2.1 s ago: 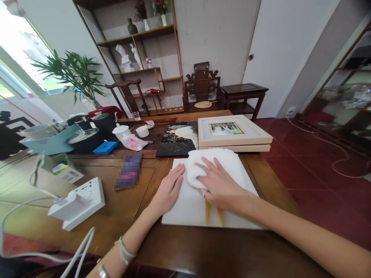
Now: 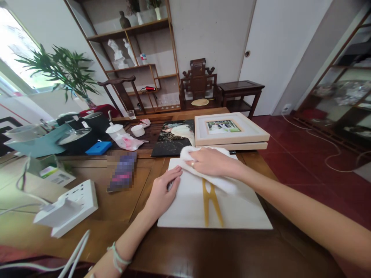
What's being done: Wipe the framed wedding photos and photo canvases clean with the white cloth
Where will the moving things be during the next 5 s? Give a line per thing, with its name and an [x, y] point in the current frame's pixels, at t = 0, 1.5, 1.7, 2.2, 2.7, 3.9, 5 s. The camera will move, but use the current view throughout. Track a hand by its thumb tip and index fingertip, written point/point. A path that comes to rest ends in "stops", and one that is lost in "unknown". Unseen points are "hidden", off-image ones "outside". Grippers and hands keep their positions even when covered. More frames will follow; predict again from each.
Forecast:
white cloth: [209, 165] [267, 162] [239, 176] [248, 199] [232, 166] [222, 209] [205, 172]
left hand: [181, 178]/[185, 175] [182, 179]/[185, 174] [181, 179]/[185, 173] [181, 179]/[186, 173] [182, 179]/[185, 173] [181, 178]/[186, 174] [175, 174]/[179, 163]
right hand: [187, 161]/[192, 165] [270, 192]/[248, 172] [232, 198]/[225, 197] [237, 235]/[238, 237] [220, 192]/[222, 188] [197, 254]/[203, 240] [191, 204]/[189, 195]

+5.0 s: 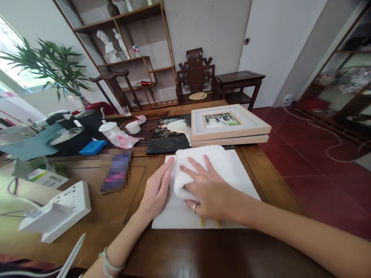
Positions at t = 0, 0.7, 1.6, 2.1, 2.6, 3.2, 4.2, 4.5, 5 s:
white cloth: [202, 169] [236, 148] [250, 185] [211, 163] [249, 174] [191, 161] [208, 204] [212, 163] [210, 177]
left hand: [170, 172]/[174, 160] [176, 176]/[182, 173] [177, 178]/[182, 173] [177, 178]/[182, 173] [177, 178]/[183, 173] [176, 178]/[182, 177] [174, 173]/[183, 170] stops
right hand: [188, 204]/[185, 194] [244, 172]/[231, 180] [238, 208]/[234, 207] [199, 163]/[194, 163] [231, 164]/[229, 167] [179, 167]/[176, 167] [198, 240]/[189, 229] [203, 187]/[193, 181] [202, 206]/[194, 195]

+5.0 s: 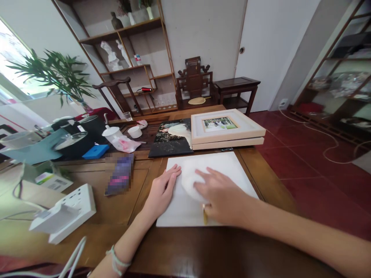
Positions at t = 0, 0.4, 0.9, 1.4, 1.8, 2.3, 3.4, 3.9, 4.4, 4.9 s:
white cloth: [210, 177] [238, 163] [241, 179] [232, 212] [216, 165] [229, 213] [212, 163] [212, 200] [195, 186] [210, 165]
left hand: [177, 175]/[184, 173] [177, 175]/[184, 172] [177, 174]/[184, 172] [177, 174]/[184, 172] [177, 174]/[184, 172] [178, 175]/[185, 174] [181, 180]/[185, 173] [179, 178]/[185, 174] [166, 176]/[174, 161] [177, 176]/[184, 180]
right hand: [203, 204]/[195, 194] [233, 184]/[225, 180] [241, 208]/[232, 209] [225, 244]/[205, 223] [202, 192]/[206, 189] [206, 256]/[202, 236] [202, 183]/[198, 184] [198, 244]/[197, 236] [189, 231]/[181, 221] [197, 180]/[195, 178]

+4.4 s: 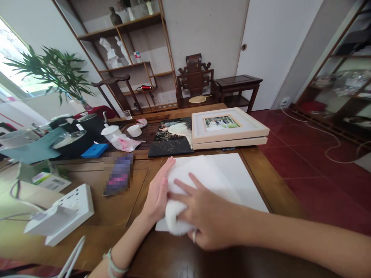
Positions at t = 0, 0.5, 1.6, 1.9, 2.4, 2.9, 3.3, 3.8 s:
white cloth: [196, 188] [212, 166] [246, 158] [242, 165] [265, 217] [240, 168] [267, 220] [245, 180]
left hand: [166, 177]/[174, 161] [178, 177]/[185, 181] [179, 178]/[184, 176] [182, 180]/[186, 173] stops
right hand: [190, 235]/[182, 224] [198, 181]/[196, 179] [251, 180]/[246, 191] [232, 190]/[237, 195] [242, 267]/[253, 265] [228, 195]/[231, 194] [260, 254]/[254, 266] [232, 212]/[231, 212]

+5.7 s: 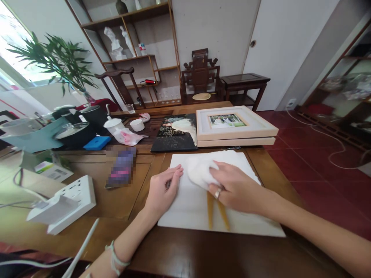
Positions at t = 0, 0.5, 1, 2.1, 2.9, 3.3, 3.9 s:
white cloth: [216, 170] [212, 163] [226, 168] [246, 197] [231, 174] [186, 195] [232, 200]
white wedding portrait canvas with yellow stand: [214, 192] [214, 192] [214, 192] [211, 193] [216, 193] [212, 200] [214, 267]
left hand: [181, 173]/[187, 175] [180, 173]/[187, 176] [180, 173]/[187, 177] [173, 171]/[172, 169] [164, 163]/[165, 162] [153, 166]/[156, 163] [125, 175]/[130, 149]
right hand: [209, 187]/[209, 187] [196, 156]/[199, 162] [208, 188]/[203, 184] [246, 251]/[249, 255] [223, 207]/[223, 203] [187, 257]/[176, 243] [238, 262]/[222, 219]

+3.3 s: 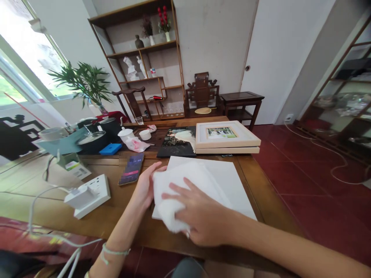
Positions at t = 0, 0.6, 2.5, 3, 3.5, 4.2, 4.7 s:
white cloth: [184, 193] [221, 196] hidden [262, 193] [240, 198] [246, 204] [246, 204]
white wedding portrait canvas with yellow stand: [203, 191] [195, 199] [205, 188] [188, 184] [178, 160] [165, 130] [168, 130]
dark wedding photo canvas: [178, 141] [178, 141] [178, 141] [178, 141] [178, 141] [178, 141] [174, 148]
left hand: [159, 165]/[162, 164] [148, 161]/[149, 148] [172, 175]/[176, 174] [155, 175]/[161, 172] unknown
right hand: [183, 230]/[174, 222] [217, 228]/[204, 192] unknown

